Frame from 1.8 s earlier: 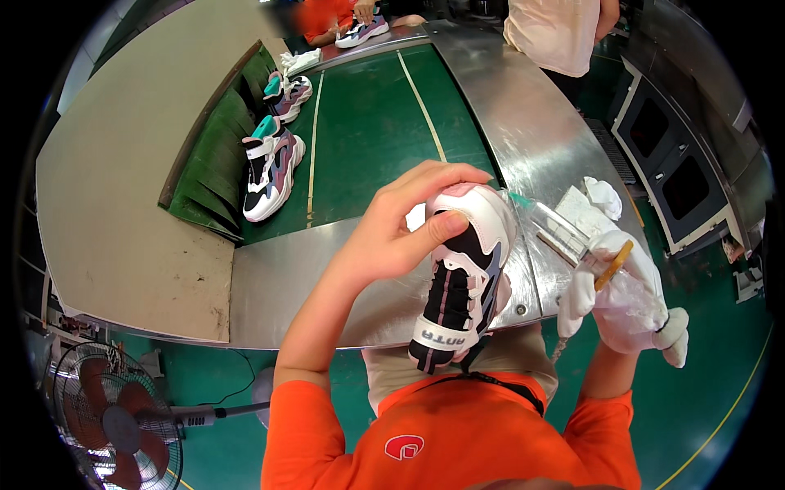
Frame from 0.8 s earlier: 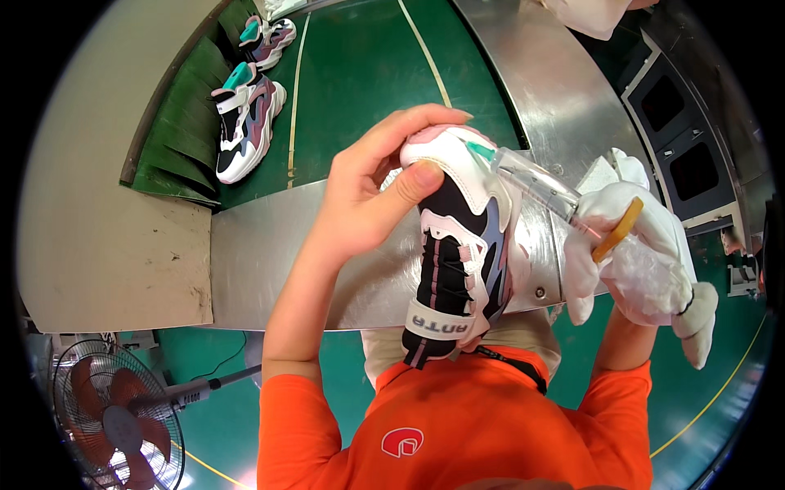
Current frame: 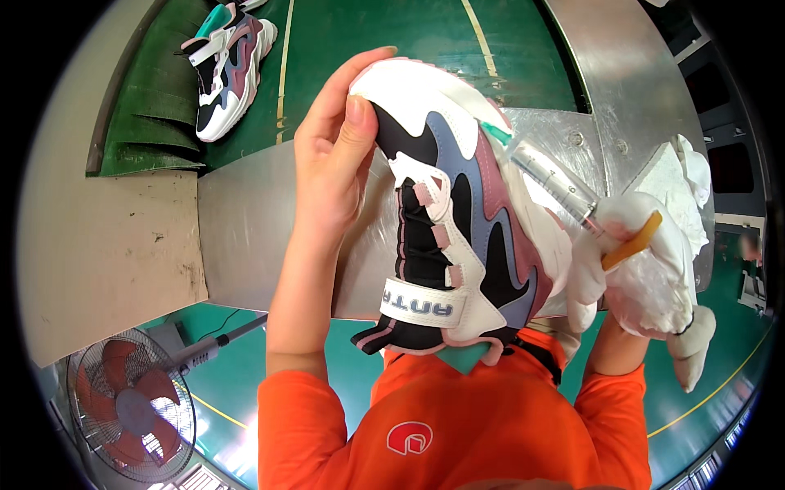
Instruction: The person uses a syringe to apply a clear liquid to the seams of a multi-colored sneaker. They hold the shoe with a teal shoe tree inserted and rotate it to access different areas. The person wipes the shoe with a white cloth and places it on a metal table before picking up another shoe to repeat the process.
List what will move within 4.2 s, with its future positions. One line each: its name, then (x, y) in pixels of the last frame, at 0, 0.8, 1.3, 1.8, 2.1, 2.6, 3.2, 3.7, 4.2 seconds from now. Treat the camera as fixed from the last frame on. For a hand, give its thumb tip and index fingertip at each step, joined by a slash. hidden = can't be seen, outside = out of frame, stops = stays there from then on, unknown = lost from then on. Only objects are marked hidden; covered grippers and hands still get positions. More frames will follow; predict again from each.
multi-colored sneaker with teal shoe tree: (464, 218) (461, 220) (464, 219) (461, 218) (440, 216) (440, 211) (429, 187) (390, 198) (409, 228)
clear syringe with teal tip: (564, 187) (570, 246) (589, 278) (596, 286) (595, 278) (597, 275) (601, 258) (603, 256) (591, 256)
left hand: (362, 92)/(381, 52) (362, 88)/(378, 58) (364, 85)/(380, 58) (361, 85)/(378, 62) (348, 85)/(365, 69) (363, 103)/(382, 97) (354, 136)/(371, 131) (322, 185)/(320, 167) (349, 286)/(353, 265)
right hand: (642, 244)/(592, 200) (631, 281)/(600, 270) (660, 340)/(611, 297) (665, 377)/(617, 303) (660, 360)/(614, 295) (641, 349)/(611, 304) (639, 349)/(614, 300) (637, 360)/(615, 307) (628, 374)/(607, 319)

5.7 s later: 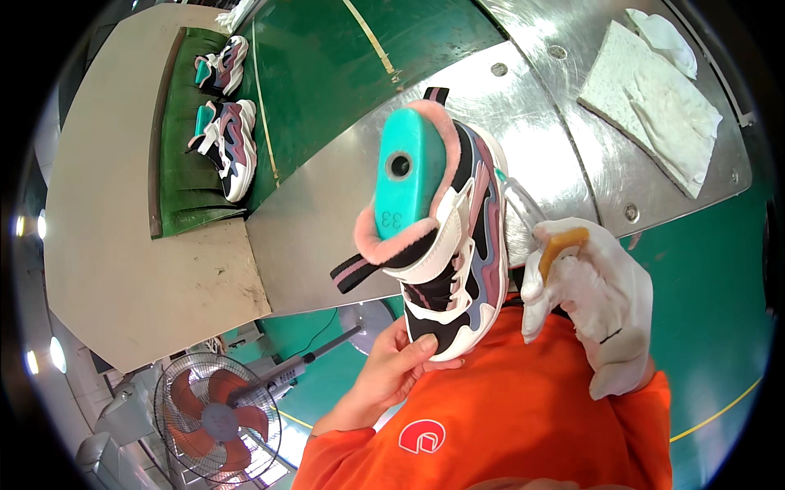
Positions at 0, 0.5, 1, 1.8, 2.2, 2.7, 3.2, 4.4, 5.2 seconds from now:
multi-colored sneaker with teal shoe tree: (439, 233) (444, 222) (413, 202) (443, 261) (437, 257) (421, 222) (405, 211) (421, 192) (437, 197)
clear syringe with teal tip: (530, 211) (550, 225) (594, 176) (513, 129) (583, 160) (658, 139) (667, 149) (562, 70) (587, 10)
left hand: (430, 335)/(445, 311) (411, 319)/(424, 297) (430, 256)/(385, 182) (440, 299)/(438, 293) (440, 292)/(440, 281) (430, 285)/(349, 235) (378, 252)/(316, 204) (407, 153)/(381, 139) (445, 138)/(414, 132)
right hand: (579, 402)/(546, 269) (595, 418)/(567, 244) (560, 312)/(584, 197) (568, 235)/(494, 204) (596, 268)/(546, 225) (607, 281)/(638, 171) (625, 244)/(677, 132) (510, 156)/(549, 59) (529, 112)/(535, 25)

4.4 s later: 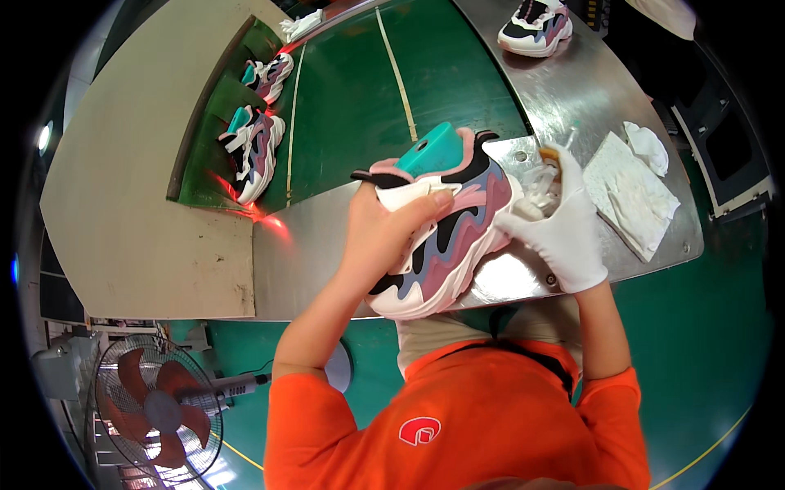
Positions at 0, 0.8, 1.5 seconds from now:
multi-colored sneaker with teal shoe tree: (442, 227) (449, 235) (457, 221)
clear syringe with teal tip: (554, 159) (580, 120) (584, 184)
left hand: (443, 194)/(419, 182) (469, 191)/(443, 184) (462, 182)/(441, 178)
right hand: (507, 214)/(547, 151) (526, 185)/(546, 127) (540, 256)/(544, 185)

